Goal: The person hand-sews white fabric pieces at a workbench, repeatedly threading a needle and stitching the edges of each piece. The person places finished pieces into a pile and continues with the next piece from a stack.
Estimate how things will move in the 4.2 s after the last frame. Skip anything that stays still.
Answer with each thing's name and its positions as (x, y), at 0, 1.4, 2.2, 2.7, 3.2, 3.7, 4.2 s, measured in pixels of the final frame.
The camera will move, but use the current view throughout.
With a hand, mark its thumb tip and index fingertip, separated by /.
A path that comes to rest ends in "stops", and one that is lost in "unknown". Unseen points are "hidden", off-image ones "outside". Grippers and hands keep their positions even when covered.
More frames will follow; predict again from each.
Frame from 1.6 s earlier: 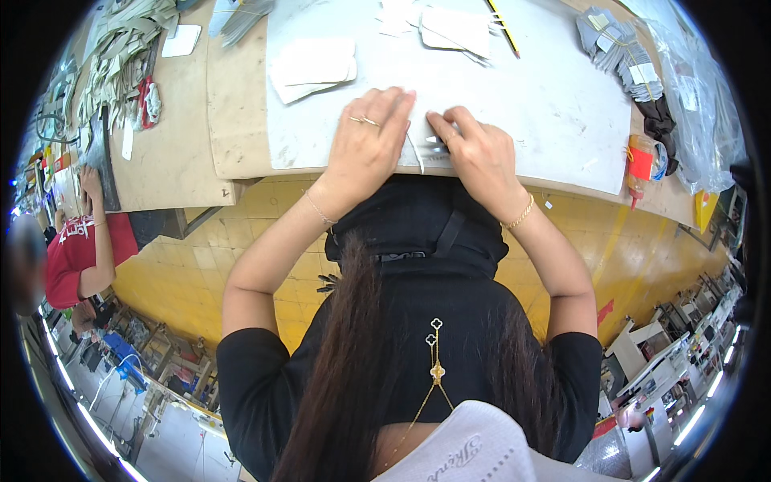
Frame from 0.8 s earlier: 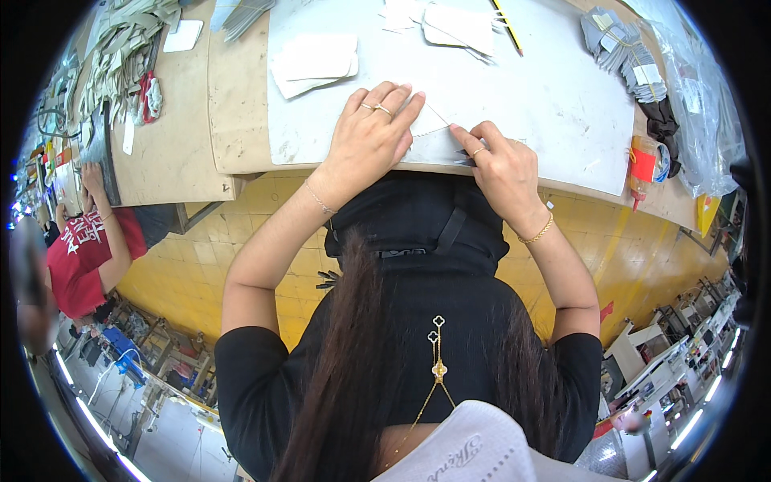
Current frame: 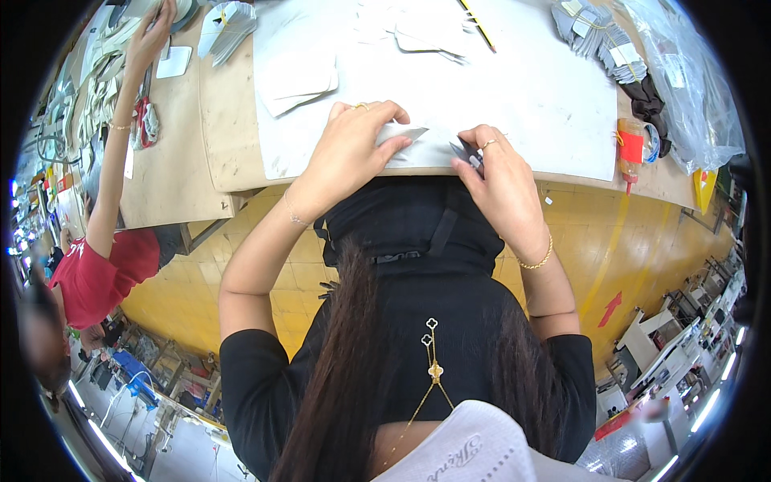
dark thread snips: (467, 153) (654, 130) (581, 96) (563, 86) (532, 96) (446, 105) (474, 154)
white fabric piece: (402, 135) (425, 34) stops
white fabric piece: (300, 75) (300, 75) (305, 88) (293, 104) (401, 148) (385, 133) (382, 134)
thin white tape strip: (443, 148) (513, 167) (513, 167) (513, 167) (513, 167) (473, 160) (489, 173)
left hand: (406, 142)/(399, 124) (305, 89)/(301, 70) (302, 86)/(300, 71) (294, 103)/(279, 104) (403, 148)/(390, 135) (402, 125)/(399, 94) (377, 102)/(390, 82)
right hand: (458, 161)/(467, 140) (673, 74)/(667, 43) (556, 62)/(565, 38) (537, 72)/(544, 45) (504, 77)/(504, 46) (420, 113)/(417, 101) (426, 123)/(409, 115)

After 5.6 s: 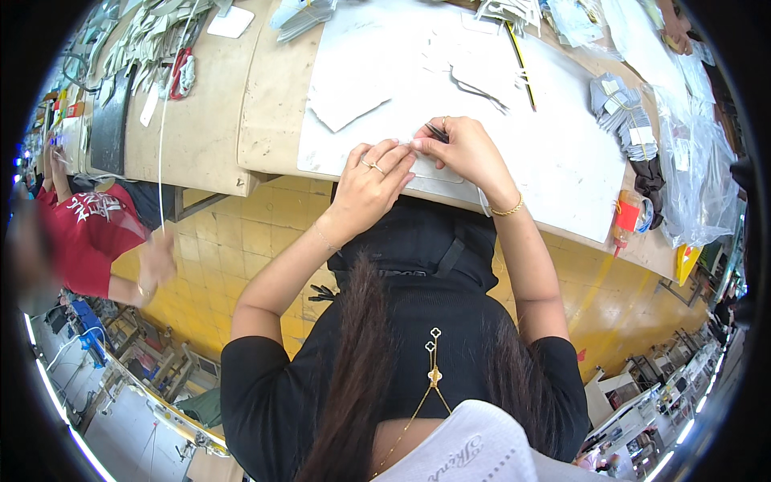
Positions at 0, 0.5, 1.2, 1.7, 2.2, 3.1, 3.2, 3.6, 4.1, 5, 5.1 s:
dark thread snips: (438, 134) (441, 131) (494, 161) (485, 162) (472, 141) (504, 172) (506, 171) (498, 176) (487, 144) (494, 148) (495, 151)
white fabric piece: (428, 166) (431, 167) (436, 165) (440, 166) (451, 164) (457, 166) (457, 166) (460, 167) (464, 166) (471, 166) (471, 166)
thin white tape strip: (481, 196) (481, 196) (454, 159) (500, 210) (504, 203) (484, 158) (479, 155) (483, 161) (509, 205) (501, 208) (502, 208)
left hand: (407, 175)/(412, 156) (410, 176)/(412, 157) (411, 172)/(419, 144) (412, 175)/(435, 151) (445, 168)/(459, 154) (442, 166)/(456, 153) (441, 166)/(457, 151) (445, 165)/(467, 144) (442, 168)/(456, 154) (449, 158)/(461, 141) (449, 158)/(461, 141)
right hand: (414, 143)/(418, 142) (424, 139)/(436, 150) (469, 164)/(480, 177) (465, 163)/(480, 172) (473, 143)/(479, 139) (487, 166)/(481, 148) (486, 170)/(481, 155) (486, 166)/(476, 151) (487, 142)/(474, 126) (485, 143)/(489, 137) (485, 145)/(487, 136)

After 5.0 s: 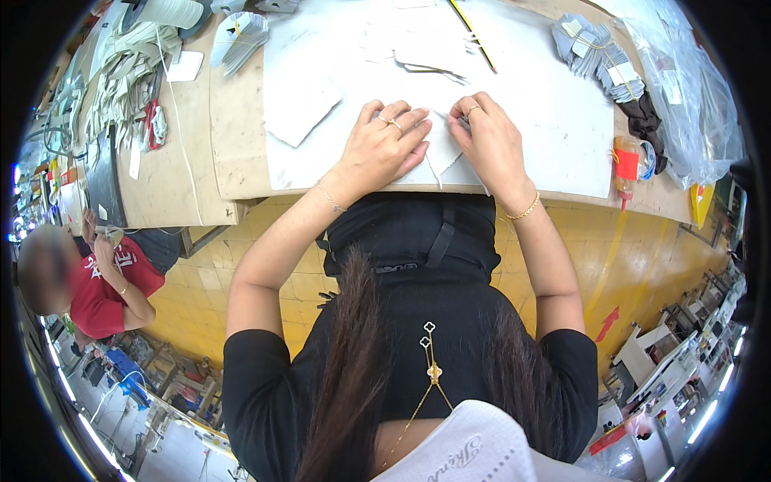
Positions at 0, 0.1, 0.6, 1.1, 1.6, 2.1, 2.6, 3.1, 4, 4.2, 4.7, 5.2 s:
dark thread snips: (464, 123) (465, 125) (460, 153) (476, 163) (477, 173) (491, 168) (475, 176) (503, 156) (469, 118) (478, 110) (485, 105) (334, 85)
white fabric piece: (440, 147) (440, 147) (438, 148) (442, 150) (443, 149) (439, 149) (437, 167) (451, 150) (425, 53) stops
white fabric piece: (301, 116) (301, 116) (301, 116) (301, 116) (301, 116) (301, 116) (301, 116) (301, 116) (301, 116) (301, 116) (313, 108) (317, 113)
thin white tape strip: (482, 184) (482, 184) (437, 122) (452, 136) (460, 153) (473, 159) (464, 162) (490, 186) (474, 167) (459, 143) (466, 138) (378, 126)
left hand: (420, 144)/(427, 124) (420, 144)/(427, 124) (421, 143)/(431, 119) (427, 146)/(433, 122) (427, 145)/(435, 122) (433, 145)/(430, 121) (433, 167)/(427, 144) (443, 142)/(434, 120) (438, 141)/(436, 141) (367, 125)/(358, 110) (308, 119)/(298, 106) (311, 126)/(301, 115)
right hand: (453, 120)/(456, 112) (453, 122)/(453, 112) (465, 150)/(448, 126) (480, 160)/(460, 140) (485, 169)/(462, 148) (480, 174)/(488, 145) (472, 179)/(473, 154) (491, 153)/(494, 132) (422, 119)/(423, 115) (427, 111)/(429, 108) (440, 103)/(439, 99) (310, 87)/(321, 95)

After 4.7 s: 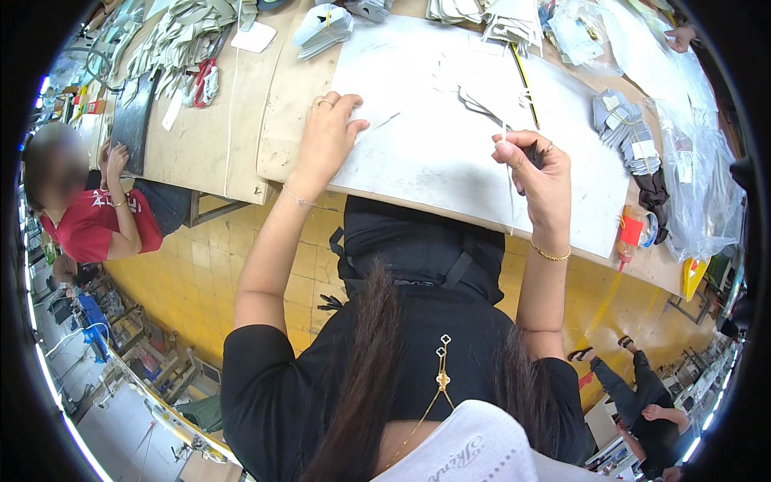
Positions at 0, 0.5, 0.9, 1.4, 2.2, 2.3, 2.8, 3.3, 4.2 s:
dark thread snips: (530, 154) (398, 100) (498, 115) (468, 179) (441, 183) (438, 183) (474, 208) (469, 213) (483, 174)
white fabric piece: (371, 116) (375, 121) (437, 177) (440, 186) (426, 184) (426, 184) (437, 185) (438, 188) (450, 175)
thin white tape strip: (508, 178) (427, 149) (471, 193) (448, 169) (507, 187) (514, 189) (509, 180) (515, 185) (464, 163)
left hand: (362, 124)/(356, 109) (365, 132)/(359, 119) (435, 183)/(441, 168) (423, 197)/(428, 180) (416, 192)/(419, 174) (416, 192)/(418, 173) (415, 192)/(427, 163) (413, 190)/(434, 165) (428, 186)/(437, 172)
right hand: (495, 143)/(492, 140) (378, 96)/(383, 106) (474, 112)/(468, 111) (469, 170)/(462, 156) unknown

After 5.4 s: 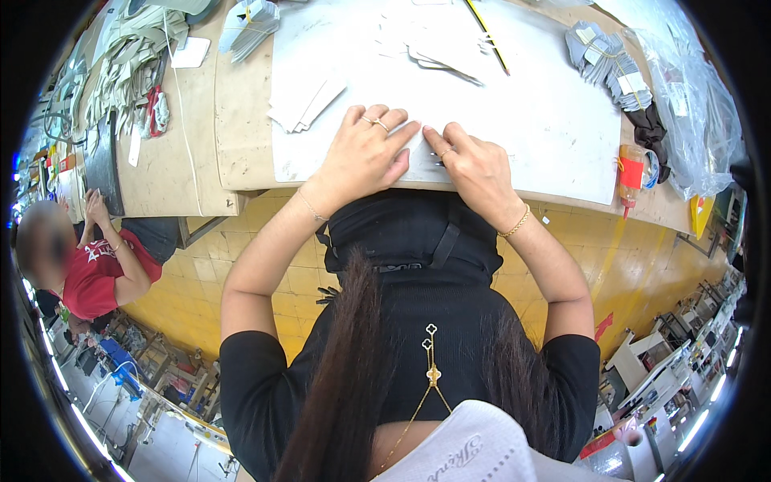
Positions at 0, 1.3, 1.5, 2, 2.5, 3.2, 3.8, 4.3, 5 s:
dark thread snips: (438, 159) (451, 133) (450, 125) (444, 130) (438, 135) (431, 143) (427, 148) (427, 147) (456, 181)
thin white tape strip: (508, 154) (431, 125) (429, 107) (484, 146) (417, 115) (417, 175) (412, 170) (413, 170) (442, 154)
left hand: (401, 150)/(412, 122) (401, 143)/(407, 124) (401, 142)/(407, 124) (403, 144)/(408, 127) (406, 144)/(405, 133) (404, 144)/(408, 126) (396, 130)/(399, 98) (399, 137)/(411, 104) (406, 147)/(422, 120)
right hand: (446, 154)/(432, 130) (441, 133)/(437, 116) (440, 126)/(440, 105) (413, 102)/(434, 102) (437, 124)/(429, 116) (438, 135)/(431, 119) (433, 142)/(430, 131) (432, 141)/(429, 130) (461, 171)/(455, 156)

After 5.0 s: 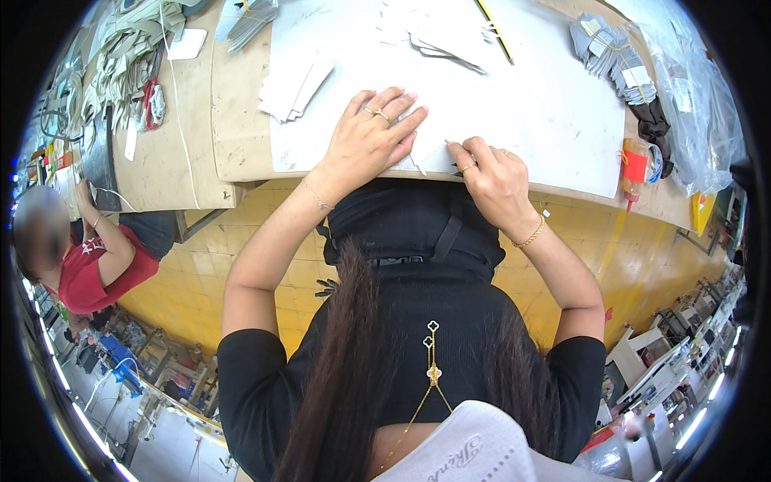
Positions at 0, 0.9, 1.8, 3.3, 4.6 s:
dark thread snips: (459, 171) (506, 143) (510, 138) (487, 109) (409, 100)
white fabric piece: (428, 137) (424, 137) (430, 67) (453, 33) (453, 33)
white fabric piece: (289, 86) (289, 86) (289, 86) (289, 86) (391, 129)
thin white tape strip: (445, 143) (467, 156) (489, 169) (461, 135) (475, 162)
left hand: (407, 136)/(424, 108) (413, 128)/(416, 105) (450, 78)/(441, 54) (456, 125)/(455, 117) (383, 148)/(383, 135)
right hand: (464, 161)/(458, 146) (477, 146)/(496, 121) (500, 133)/(506, 123) (446, 73)/(443, 50) (395, 108)/(404, 109)

